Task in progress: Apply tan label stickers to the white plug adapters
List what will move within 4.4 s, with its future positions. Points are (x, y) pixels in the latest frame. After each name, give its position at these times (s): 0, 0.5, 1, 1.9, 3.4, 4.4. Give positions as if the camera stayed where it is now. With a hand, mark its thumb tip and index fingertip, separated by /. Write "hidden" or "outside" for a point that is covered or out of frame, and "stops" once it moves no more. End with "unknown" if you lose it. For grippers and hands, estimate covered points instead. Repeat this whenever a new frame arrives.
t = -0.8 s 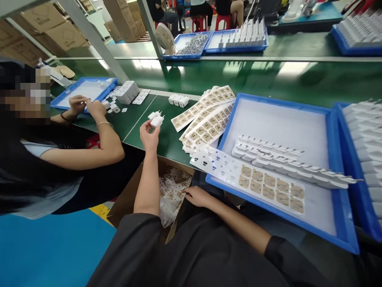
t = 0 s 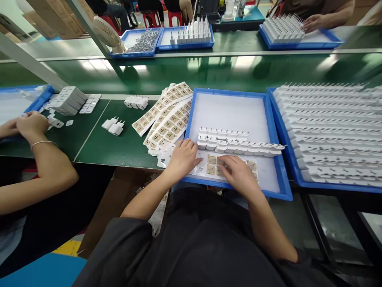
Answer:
white plug adapter: (202, 143) (202, 143) (202, 143) (202, 142) (213, 163) (214, 164)
tan label sticker: (211, 160) (211, 160) (211, 162) (220, 160) (220, 167) (217, 166)
left hand: (201, 157)/(198, 150) (204, 158)/(204, 157) (210, 157)/(208, 162) (204, 147)/(201, 136) (211, 171)/(212, 156) (211, 172)/(213, 158)
right hand: (221, 164)/(217, 159) (216, 165)/(211, 160) (215, 161)/(208, 157) (227, 161)/(226, 161) (227, 162)/(229, 162) (224, 159)/(226, 160)

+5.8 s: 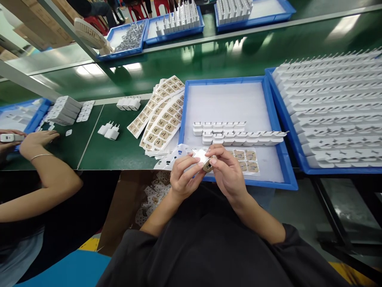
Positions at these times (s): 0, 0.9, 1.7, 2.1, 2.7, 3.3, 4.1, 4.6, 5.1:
white plug adapter: (204, 161) (178, 155) (119, 136) stops
tan label sticker: (207, 166) (185, 186) hidden hidden hidden hidden hidden hidden hidden
left hand: (205, 167)/(203, 166) (181, 162)/(169, 152) (124, 138)/(111, 137) (197, 158)/(196, 146) (202, 160)/(201, 156) (202, 161)/(206, 149) (203, 168)/(208, 152) (204, 176)/(202, 166) (197, 176)/(195, 170)
right hand: (210, 159)/(207, 157) (190, 180)/(188, 183) (168, 204)/(160, 204) (213, 157)/(207, 155) (208, 164)/(203, 161) (207, 163)/(203, 163) (207, 166)/(210, 167) (208, 167)/(210, 169) (203, 180)/(205, 176)

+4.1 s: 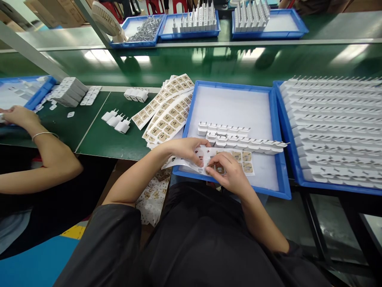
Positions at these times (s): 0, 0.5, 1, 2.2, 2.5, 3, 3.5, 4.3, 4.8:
left hand: (204, 167)/(210, 152) (204, 175)/(202, 165) (197, 174)/(195, 168) (201, 173)/(195, 165) (205, 172)/(207, 153) (201, 170)/(205, 152) (204, 168)/(206, 156) (201, 162)/(201, 162) (200, 159)/(202, 158)
right hand: (208, 166)/(210, 167) (209, 167)/(211, 169) (202, 179)/(205, 176) (207, 171)/(208, 175) (209, 167)/(211, 172) (210, 168)/(211, 172) (211, 164)/(211, 168) (213, 170)/(210, 163) (215, 161)/(209, 158)

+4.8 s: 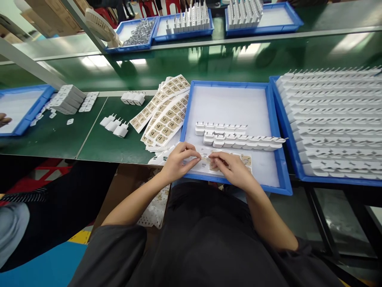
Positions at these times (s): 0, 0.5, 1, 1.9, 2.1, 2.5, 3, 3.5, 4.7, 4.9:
white plug adapter: (208, 139) (208, 139) (211, 138) (209, 157) (209, 157) (208, 159) (208, 159) (208, 159) (206, 159) (206, 157)
tan label sticker: (209, 167) (212, 166) (215, 164) (212, 172) (211, 176) (217, 163) (210, 160) (210, 160) (206, 159) (206, 157)
left hand: (199, 159)/(200, 158) (202, 167)/(206, 164) (208, 143)/(216, 134) (211, 166)/(208, 150) (211, 166)/(210, 146) (207, 165)/(208, 151) (208, 165)/(209, 151) (208, 166)/(210, 151) (207, 164)/(208, 151) (206, 164)/(205, 150)
right hand: (214, 160)/(208, 158) (211, 161)/(211, 164) (219, 158)/(218, 160) (218, 167)/(217, 169) (218, 168)/(216, 171) (221, 160)/(223, 160) (215, 157)/(217, 157) (214, 157)/(217, 157) (211, 155)/(215, 149) (207, 160)/(209, 149)

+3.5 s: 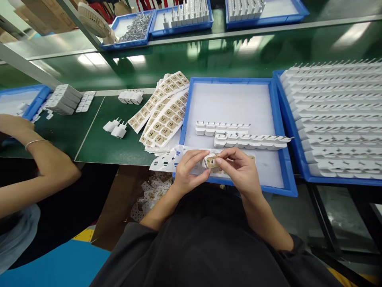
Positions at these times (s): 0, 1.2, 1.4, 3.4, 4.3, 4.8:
white plug adapter: (209, 161) (207, 160) (207, 158) hidden hidden (144, 155)
right hand: (216, 159)/(218, 159) (212, 157)/(216, 150) (208, 162)/(210, 150) unknown

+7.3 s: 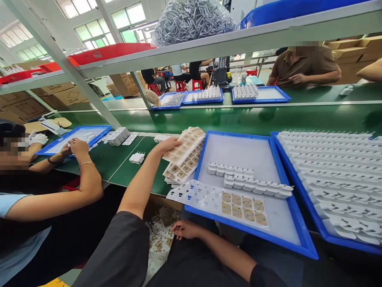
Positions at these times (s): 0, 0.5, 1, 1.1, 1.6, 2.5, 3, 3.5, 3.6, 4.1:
white plug adapter: (229, 182) (229, 182) (229, 182) (229, 182) (229, 182) (236, 182) (222, 196) (222, 200) stops
tan label sticker: (227, 197) (227, 197) (227, 197) (227, 197) (226, 200) (236, 202) (229, 209) (230, 204) (229, 200) (227, 200)
left hand: (184, 144)/(180, 146) (201, 183)/(202, 177) (215, 196)/(218, 187) (218, 195)/(218, 190) (223, 194)/(222, 198) (227, 186)/(234, 177) (222, 200)/(221, 187) (223, 207)/(222, 189) (222, 208)/(223, 190) (223, 207)/(225, 189)
right hand: (175, 234)/(172, 236) (185, 251)/(178, 252) (233, 204)/(227, 197) (231, 204)/(225, 197) (226, 196)/(223, 196) (243, 200)/(241, 200) (235, 203)/(236, 204) (234, 198)/(235, 199) (234, 195)/(235, 196) (233, 192)/(235, 193)

